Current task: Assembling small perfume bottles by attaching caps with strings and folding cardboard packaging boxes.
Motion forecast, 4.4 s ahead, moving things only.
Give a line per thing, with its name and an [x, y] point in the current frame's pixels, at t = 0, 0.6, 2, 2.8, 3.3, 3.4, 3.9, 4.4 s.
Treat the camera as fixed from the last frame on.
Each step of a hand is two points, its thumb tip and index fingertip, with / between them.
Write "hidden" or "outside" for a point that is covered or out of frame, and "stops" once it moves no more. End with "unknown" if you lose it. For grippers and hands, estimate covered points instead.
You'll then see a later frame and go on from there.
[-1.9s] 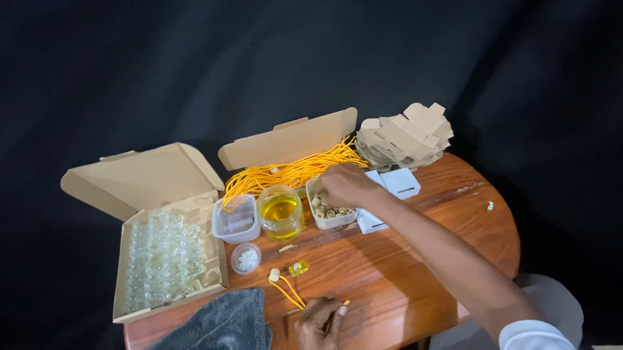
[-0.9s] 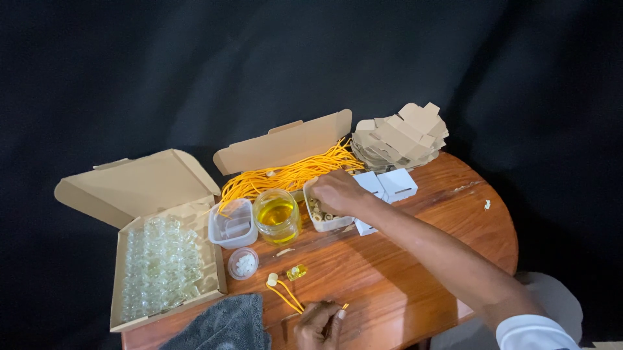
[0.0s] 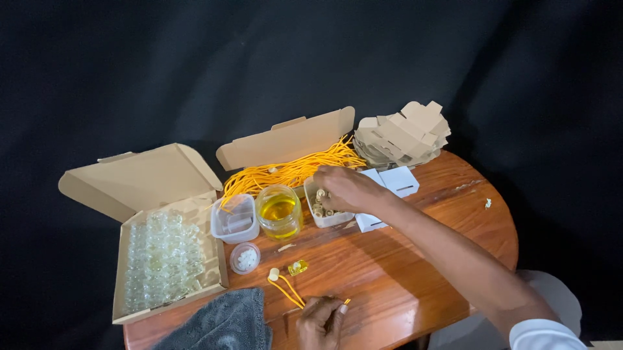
wooden bottle cap: hidden hidden hidden hidden [313, 187] [318, 183] [323, 181] [327, 180]
right hand: [324, 198]/[322, 190] [318, 200]/[322, 202] [325, 195]/[314, 192] [317, 197]/[320, 202] [317, 187]/[312, 182] [322, 181]/[314, 176] [327, 179]/[317, 170] [328, 185]/[323, 170]

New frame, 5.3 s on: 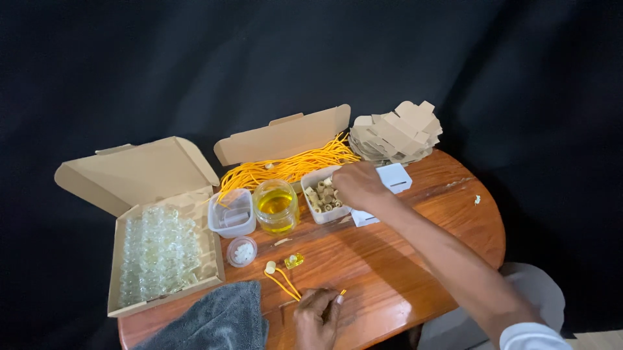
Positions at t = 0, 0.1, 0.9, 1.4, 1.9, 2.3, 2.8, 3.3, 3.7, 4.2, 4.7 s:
wooden bottle cap: hidden hidden hidden hidden hidden [326, 193] [319, 179] hidden hidden hidden hidden
right hand: [345, 186]/[349, 195] [345, 188]/[344, 195] [332, 182]/[331, 187] [335, 202]/[333, 196] [323, 196]/[320, 197] [331, 191]/[316, 195] [324, 180]/[317, 175] [326, 203]/[321, 206] [327, 189]/[307, 188] [330, 185]/[306, 183] [324, 196]/[324, 199]

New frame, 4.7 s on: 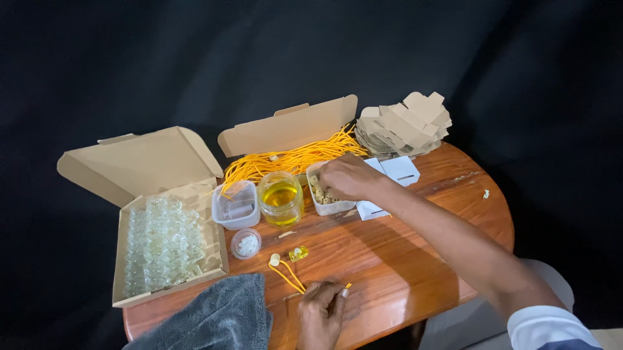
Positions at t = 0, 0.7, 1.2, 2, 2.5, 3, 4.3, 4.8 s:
orange cord with wooden cap: [287, 274] [287, 274] [286, 274] [290, 273] [290, 274] [291, 274] [357, 279] [339, 284]
small wooden bead: hidden hidden hidden [347, 273] [347, 275] [346, 284] [339, 287] [345, 279]
left hand: [343, 291]/[347, 290] [343, 291]/[347, 290] [341, 288]/[345, 287] [340, 284]/[345, 281] [341, 285]/[347, 281] [342, 286]/[346, 282] [342, 291]/[341, 284] [348, 291]/[340, 277]
right hand: [331, 188]/[330, 191] [331, 181]/[331, 185] [327, 192]/[318, 191] [349, 277]/[346, 271] [350, 278]/[347, 273] [347, 286]/[345, 281] [387, 243]/[383, 235] [350, 276]/[351, 279]

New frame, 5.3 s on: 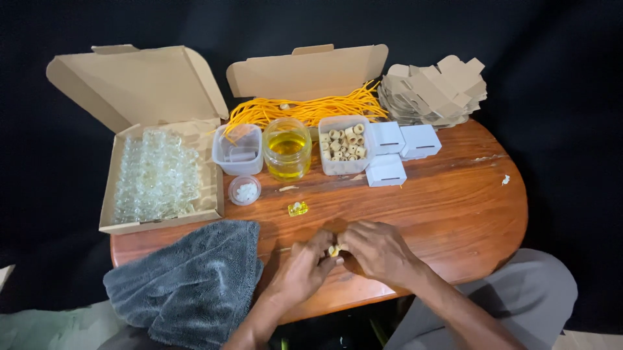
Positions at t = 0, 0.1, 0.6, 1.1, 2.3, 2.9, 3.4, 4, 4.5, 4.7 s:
orange cord with wooden cap: [334, 251] [331, 245] [335, 246] [335, 243] [333, 244] [289, 210] [288, 210] [290, 211] stops
left hand: [337, 258]/[334, 247] [339, 255]/[337, 246] [341, 259]/[338, 245] [337, 251]/[339, 245] [332, 244]/[318, 224] [302, 213]/[296, 205] [303, 214]/[301, 207] [299, 213]/[300, 207] [293, 213]/[301, 204] [292, 213]/[301, 203]
right hand: [340, 247]/[347, 247] [342, 242]/[350, 244] [342, 242]/[344, 250] [351, 244]/[339, 241] [336, 243]/[324, 239] [298, 209]/[284, 207] [290, 217]/[294, 204] [292, 211]/[296, 203] [305, 205]/[298, 203] [303, 208]/[298, 202]

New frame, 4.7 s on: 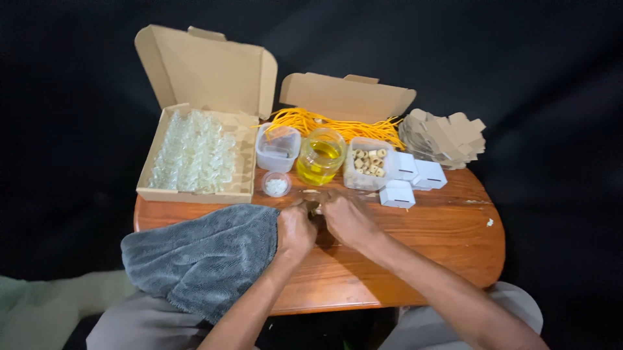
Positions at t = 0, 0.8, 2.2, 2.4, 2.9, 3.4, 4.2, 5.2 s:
orange cord with wooden cap: [318, 209] [334, 219] [332, 199] stops
small bottle of yellow perfume: [312, 212] [306, 199] [312, 194] stops
white and brown cardboard box blank: [450, 135] [450, 135] [453, 135] [474, 130] [385, 257] [356, 252] [350, 254] [352, 256]
left hand: [309, 214]/[318, 207] [306, 202]/[308, 191] [341, 238]/[342, 240] [360, 254]/[362, 241] [351, 261]/[352, 232] [335, 246]/[342, 217] [351, 290]/[347, 240] [355, 273]/[353, 238]
right hand: [327, 209]/[322, 203] [367, 255]/[363, 257] [453, 137]/[461, 144] [501, 142]/[500, 142] [410, 278]/[402, 264] [348, 267]/[357, 233] [379, 287]/[395, 250] [351, 277]/[355, 231]

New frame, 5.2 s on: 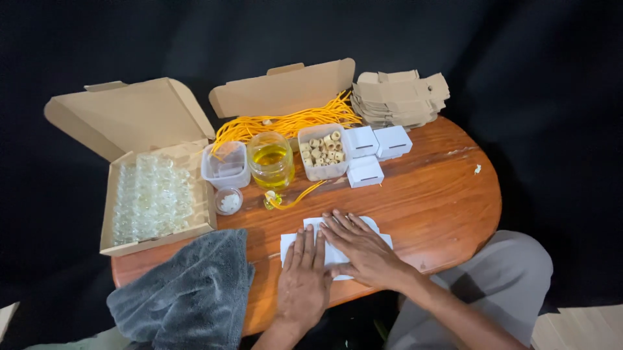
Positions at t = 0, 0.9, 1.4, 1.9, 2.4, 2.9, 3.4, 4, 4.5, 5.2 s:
orange cord with wooden cap: [289, 202] [274, 222] [276, 244] [281, 247] [278, 215] [269, 214] stops
small bottle of yellow perfume: [274, 201] [274, 214] [276, 223] [296, 222] [270, 199] stops
white and brown cardboard box blank: [333, 248] [341, 251] [339, 249] [341, 249] [330, 246] [344, 253] [337, 250] [359, 259] [332, 246] [332, 251]
left hand: [336, 267]/[323, 233] [290, 215]/[287, 208] [283, 236]/[278, 231] [293, 227]/[304, 224] [260, 212]/[266, 194] [327, 261]/[322, 234] [295, 255]/[302, 226] [314, 259]/[318, 230] [302, 234]/[301, 211] [312, 237]/[309, 227]
right hand: [331, 272]/[322, 226] [363, 294]/[351, 234] [361, 290]/[350, 235] [361, 288]/[350, 232] [324, 290]/[313, 236] [360, 305]/[339, 240] [352, 308]/[337, 249] [380, 252]/[376, 242] [332, 222]/[327, 205] [337, 229]/[335, 199]

